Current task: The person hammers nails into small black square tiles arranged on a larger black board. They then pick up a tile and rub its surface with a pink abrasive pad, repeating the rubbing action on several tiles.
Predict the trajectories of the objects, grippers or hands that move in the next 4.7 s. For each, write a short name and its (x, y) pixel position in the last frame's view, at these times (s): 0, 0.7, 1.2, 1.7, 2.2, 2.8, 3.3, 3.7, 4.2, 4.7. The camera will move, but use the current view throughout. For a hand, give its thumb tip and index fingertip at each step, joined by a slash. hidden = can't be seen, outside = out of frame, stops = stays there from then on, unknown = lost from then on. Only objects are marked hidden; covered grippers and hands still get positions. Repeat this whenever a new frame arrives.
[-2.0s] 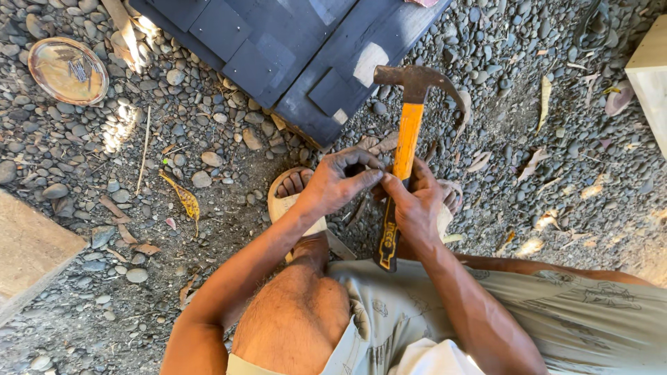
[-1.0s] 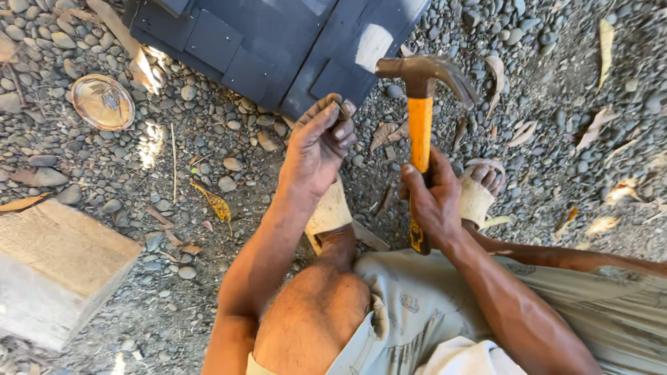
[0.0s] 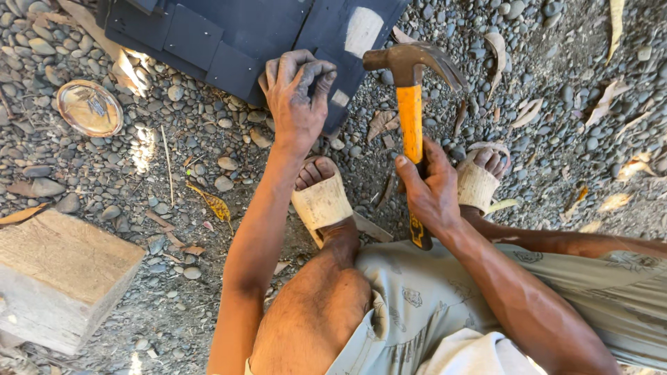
claw hammer with yellow handle: (411, 120) (408, 119) (404, 118) (384, 130) (386, 133) (378, 127) (393, 129) (377, 127) (385, 129) (394, 121)
left hand: (335, 73)/(329, 68) (338, 70)/(333, 64) (338, 69)/(334, 63) (334, 76)/(330, 68) (330, 75)/(324, 69) (329, 79)/(326, 71) (327, 82)/(322, 78) (331, 90)/(317, 63) (329, 90)/(309, 57) (298, 154)/(297, 139)
right hand: (400, 157)/(408, 136) (397, 157)/(408, 134) (397, 158)/(410, 132) (389, 164)/(405, 133) (387, 163)/(403, 132) (386, 162)/(399, 133) (390, 163)/(405, 133) (384, 160)/(395, 133) (387, 161)/(398, 131) (390, 161)/(411, 121)

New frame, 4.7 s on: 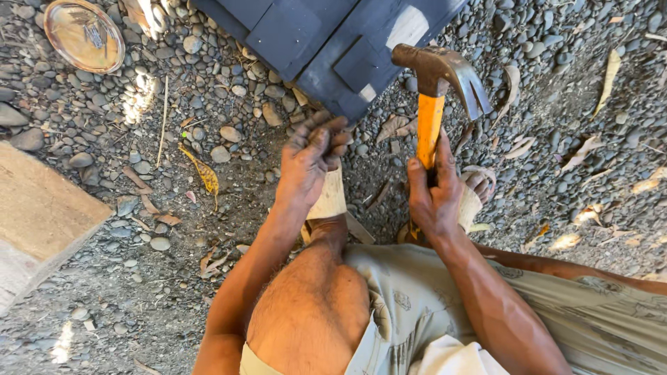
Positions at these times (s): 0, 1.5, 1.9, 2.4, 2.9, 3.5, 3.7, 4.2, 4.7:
claw hammer with yellow handle: (429, 127) (432, 128) (433, 127) (431, 129) (430, 127) (422, 131) (412, 135) (399, 132) (413, 136)
left hand: (324, 133)/(327, 118) (344, 77)/(342, 67) (350, 59)/(347, 51) (356, 61)/(352, 55) (354, 60)/(353, 54) (361, 64)/(363, 59) (359, 64)/(360, 53) (357, 64)/(349, 45) (354, 67)/(342, 54)
right hand: (416, 163)/(445, 131) (421, 163)/(449, 132) (421, 163)/(448, 133) (420, 164)/(447, 134) (418, 162)/(445, 132) (413, 166)/(441, 133) (405, 168)/(433, 138) (398, 164)/(421, 135) (400, 164)/(417, 140)

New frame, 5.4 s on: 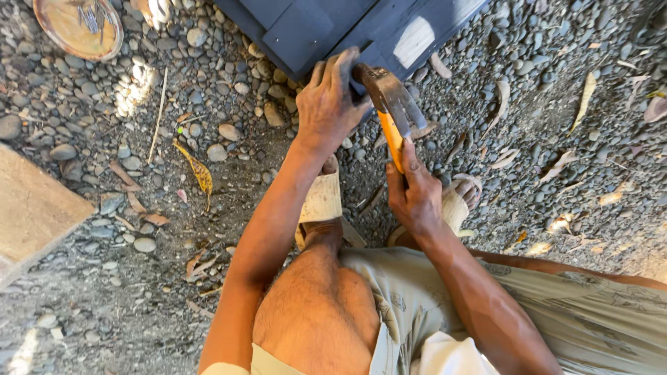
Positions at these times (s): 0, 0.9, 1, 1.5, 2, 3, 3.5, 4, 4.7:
claw hammer with yellow handle: (392, 135) (398, 141) (407, 128) (451, 158) (435, 161) (448, 135) (427, 131) (463, 117) (567, 31)
small black square tile: hidden hidden hidden (369, 83) outside outside stops
left hand: (376, 99)/(351, 49) (380, 96)/(364, 46) (397, 89)/(387, 31) (374, 86)/(378, 73) outside (422, 170)/(436, 166) (383, 132)/(393, 124) (302, 170)/(307, 149) (447, 52)/outside
right hand: (392, 170)/(411, 143) (393, 174)/(413, 145) (394, 173)/(412, 147) (419, 171)/(447, 138) (405, 182)/(431, 150) (433, 155)/(459, 136) (424, 144)/(437, 125) (466, 106)/(469, 88) (536, 48)/(544, 21)

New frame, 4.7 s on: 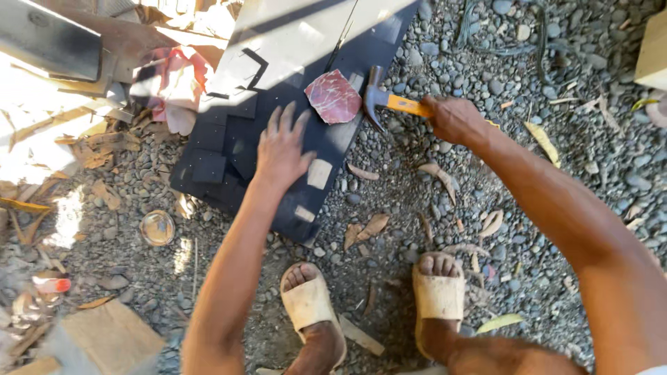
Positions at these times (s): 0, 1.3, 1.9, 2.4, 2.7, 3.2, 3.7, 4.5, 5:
small black square tile: hidden (332, 184) (369, 174) (360, 186) (351, 172) (369, 178) (375, 167) (371, 180) (376, 180)
left hand: (316, 155)/(307, 109) (314, 180)/(321, 176) (325, 161)/(342, 151) (331, 161)/(349, 169) (326, 156)/(344, 164) (342, 168)/(349, 163) (362, 177)/(354, 159) (359, 176)/(351, 167) (328, 172)/(345, 173)
right hand: (433, 120)/(425, 105) (343, 192)/(336, 163) (388, 151)/(385, 169) (384, 146)/(376, 175) (360, 166)/(357, 163) (384, 154)/(370, 160) (399, 151)/(390, 146) (387, 159)/(376, 161) (388, 157)/(379, 158)

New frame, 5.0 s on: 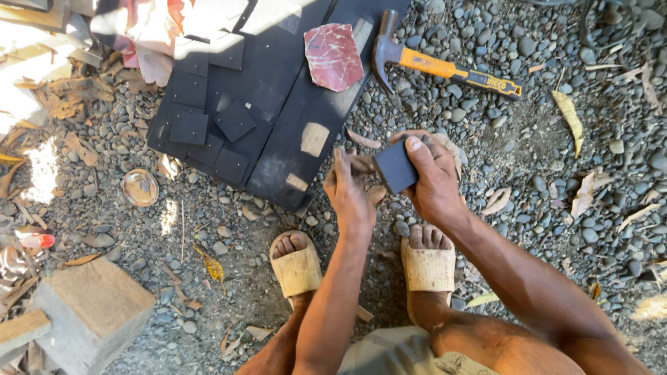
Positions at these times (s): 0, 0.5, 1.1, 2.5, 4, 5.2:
small black square tile: (398, 166) (412, 165) (313, 167) (348, 169) (355, 167) (353, 163)
pink abrasive pad: (333, 56) (333, 56) (333, 56) (361, 162) (400, 162) (395, 197)
left hand: (342, 157)/(362, 156) (338, 139)/(355, 109) (293, 163)/(289, 152) (331, 146)/(346, 130) (342, 152)/(348, 149) (348, 149)/(344, 141)
right hand: (414, 139)/(402, 139) (424, 155)/(422, 142) (337, 97)/(346, 56) (371, 178)/(360, 150) (395, 176)/(381, 158) (407, 186)/(392, 174)

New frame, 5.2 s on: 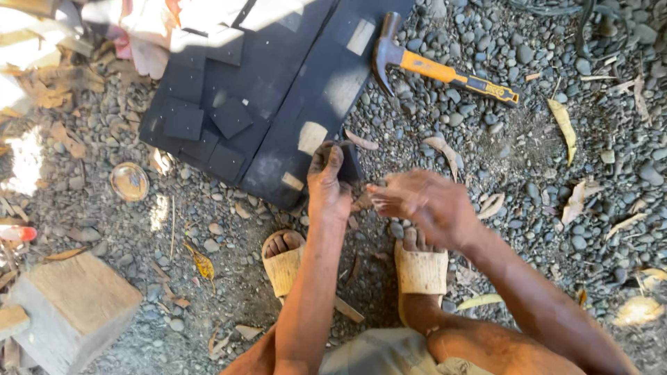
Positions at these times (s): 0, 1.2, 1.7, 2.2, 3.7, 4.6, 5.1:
small black square tile: (345, 161) (362, 162) (367, 162) (362, 156) (270, 109) (276, 7) outside
pink abrasive pad: (388, 195) (420, 150) (418, 161) (388, 149) (389, 183) hidden hidden
left hand: (340, 147)/(336, 139) (364, 163)/(353, 146) (367, 160)/(360, 146) (352, 154)/(351, 130) (286, 102)/(277, 92) (301, 26)/outside (341, 29)/outside
right hand: (402, 186)/(387, 173) (439, 151)/(422, 139) (423, 167)/(399, 157) (398, 173)/(392, 153) (403, 171)/(390, 169) unknown

